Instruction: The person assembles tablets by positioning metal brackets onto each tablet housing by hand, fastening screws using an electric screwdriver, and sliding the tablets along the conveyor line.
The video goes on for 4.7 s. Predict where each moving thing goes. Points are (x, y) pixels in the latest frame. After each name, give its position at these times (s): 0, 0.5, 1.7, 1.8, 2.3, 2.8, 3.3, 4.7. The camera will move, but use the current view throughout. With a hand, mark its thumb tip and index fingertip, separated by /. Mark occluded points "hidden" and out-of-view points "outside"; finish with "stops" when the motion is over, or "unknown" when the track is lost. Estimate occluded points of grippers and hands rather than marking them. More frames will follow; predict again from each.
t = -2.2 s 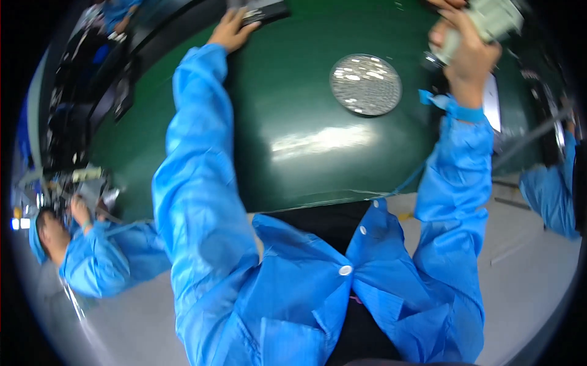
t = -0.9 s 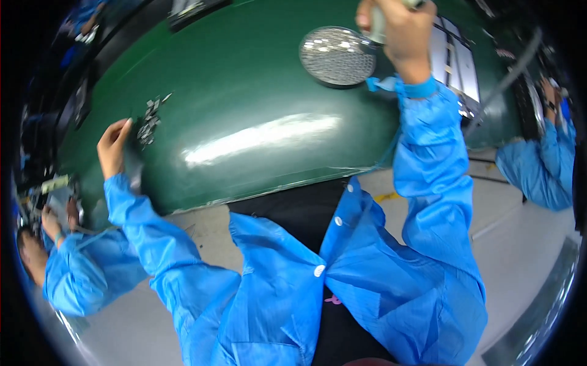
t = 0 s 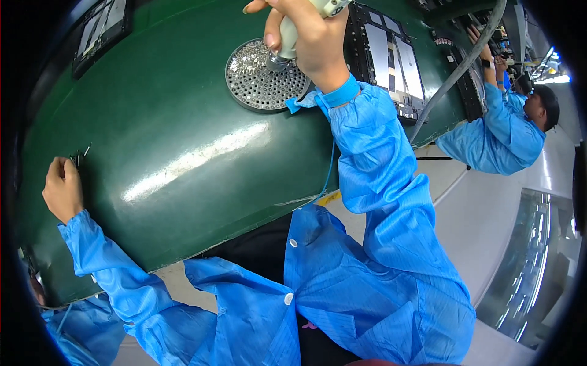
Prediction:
pale green electric screwdriver: (298, 23) hidden (302, 16) (304, 12) outside outside outside outside
black tablet housing with silver panels: hidden hidden hidden hidden outside outside (116, 5) (208, 160)
left hand: (64, 161)/(64, 161) (62, 160)/(63, 159) (68, 158)/(71, 156) (67, 158)/(70, 155) outside outside (83, 39)/(70, 36) (92, 150)/(87, 142)

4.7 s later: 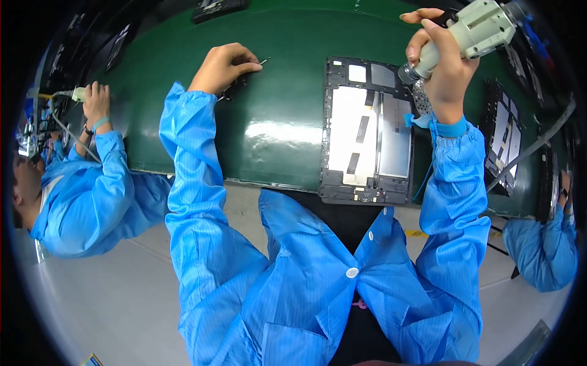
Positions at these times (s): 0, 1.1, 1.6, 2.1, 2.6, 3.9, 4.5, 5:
pale green electric screwdriver: (470, 35) (335, 30) (333, 41) (328, 53) hidden (392, 25) (522, 77) (485, 52)
black tablet housing with silver panels: (369, 130) (369, 130) (369, 130) (369, 130) (369, 130) (349, 77) outside hidden
small metal bracket: (263, 62) (335, 58) (336, 60) hidden hidden hidden hidden hidden
left hand: (257, 69)/(254, 61) (329, 61)/(330, 55) (323, 60)/(325, 58) (327, 57)/(329, 58) (328, 56)/(328, 58) (338, 136)/(327, 92) (332, 0)/outside (210, 74)/(206, 70)
right hand: (433, 24)/(422, 12) outside outside outside/(311, 0) outside/(306, 8) outside (497, 60)/(498, 42) (456, 42)/(447, 30)

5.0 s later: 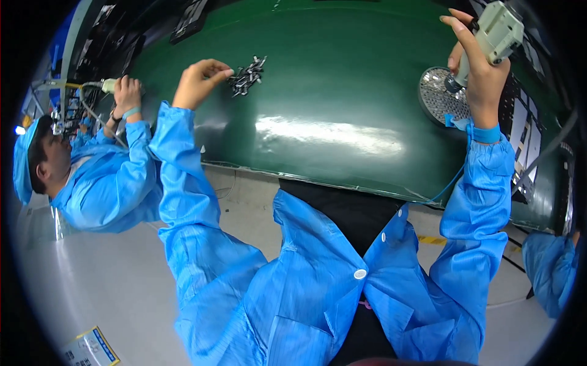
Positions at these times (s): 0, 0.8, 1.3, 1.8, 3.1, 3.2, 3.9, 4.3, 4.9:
pale green electric screwdriver: (491, 38) (494, 48) (481, 80) (450, 83) (448, 83) (449, 82) (514, 60) (506, 65) (500, 48)
black tablet housing with silver panels: hidden hidden hidden hidden hidden hidden (464, 2) outside outside
left hand: (228, 73)/(225, 69) (212, 76)/(210, 69) (271, 50)/(272, 45) (382, 67)/(377, 64) (384, 71)/(376, 67) (385, 70)/(377, 66) (382, 38)/(380, 29) (422, 0)/outside outside
right hand: (459, 30)/(449, 18) (463, 33)/(461, 23) (480, 40)/(474, 40) (451, 38)/(440, 41) (448, 37)/(442, 34) (448, 38)/(442, 35) (475, 41)/(469, 36) (475, 46)/(473, 40) (467, 37)/(464, 34)

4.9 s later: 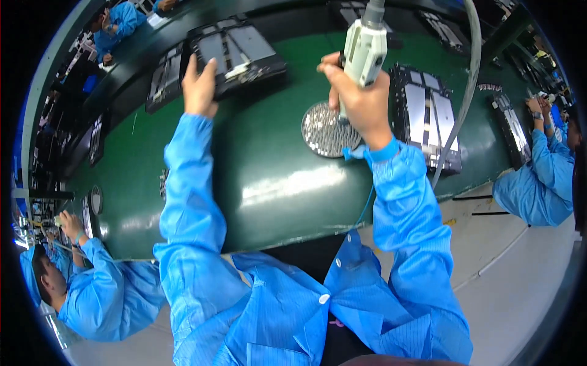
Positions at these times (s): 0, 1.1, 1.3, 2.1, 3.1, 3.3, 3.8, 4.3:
pale green electric screwdriver: (363, 57) (281, 67) (271, 64) (271, 64) (241, 109) (238, 113) (233, 123) (222, 135)
black tablet housing with silver panels: (237, 57) (271, 194) stops
small metal bracket: hidden hidden hidden (165, 181) (236, 129) (243, 134) stops
left hand: (214, 60)/(198, 57) (254, 210)/(237, 194) (164, 192)/(160, 186) (164, 189)/(161, 183) (225, 135)/(231, 129) (234, 137)/(240, 134) stops
right hand: (326, 68)/(325, 65) (249, 80)/(242, 77) (241, 80)/(233, 78) (239, 70)/(234, 66) (217, 76)/(214, 76) (215, 74)/(210, 75) (206, 73)/(203, 78) (195, 93)/(196, 104)

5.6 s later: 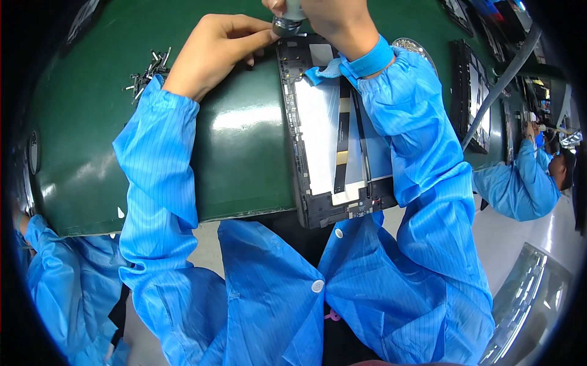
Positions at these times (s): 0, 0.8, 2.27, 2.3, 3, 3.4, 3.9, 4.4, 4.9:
pale green electric screwdriver: (291, 14) (291, 8) outside outside outside (277, 10) (278, 17) (275, 20) outside
left hand: (273, 38)/(275, 33) (270, 36)/(273, 32) (264, 43)/(267, 43) (264, 43)/(267, 42) (266, 43)/(268, 39) (261, 40)/(265, 37) (257, 41)/(260, 37) (254, 41)/(256, 42) (339, 208)/(316, 169)

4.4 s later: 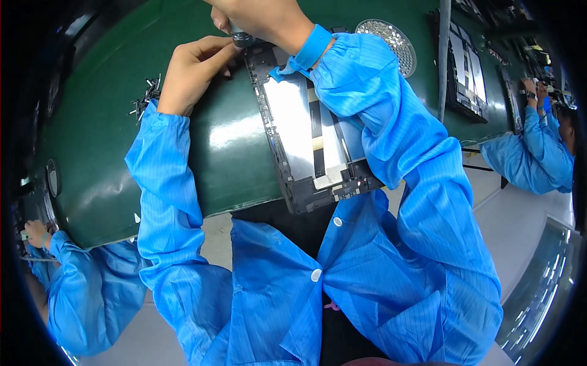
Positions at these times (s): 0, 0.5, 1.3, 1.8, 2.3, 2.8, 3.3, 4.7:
pale green electric screwdriver: (240, 29) outside outside outside outside outside outside outside
black tablet housing with silver panels: (314, 126) (315, 113) outside outside outside outside outside hidden
black tablet housing with silver panels: hidden outside outside outside outside (252, 56) (306, 111) (305, 115)
small metal bracket: hidden hidden (136, 146) (136, 146) (136, 146) (136, 146) (136, 146) (232, 40)
left hand: (235, 50)/(238, 51) (337, 192)/(304, 153) (292, 29)/(258, 2) outside outside (214, 97)/(180, 77) (288, 155)/(240, 120) (222, 46)/(226, 41)

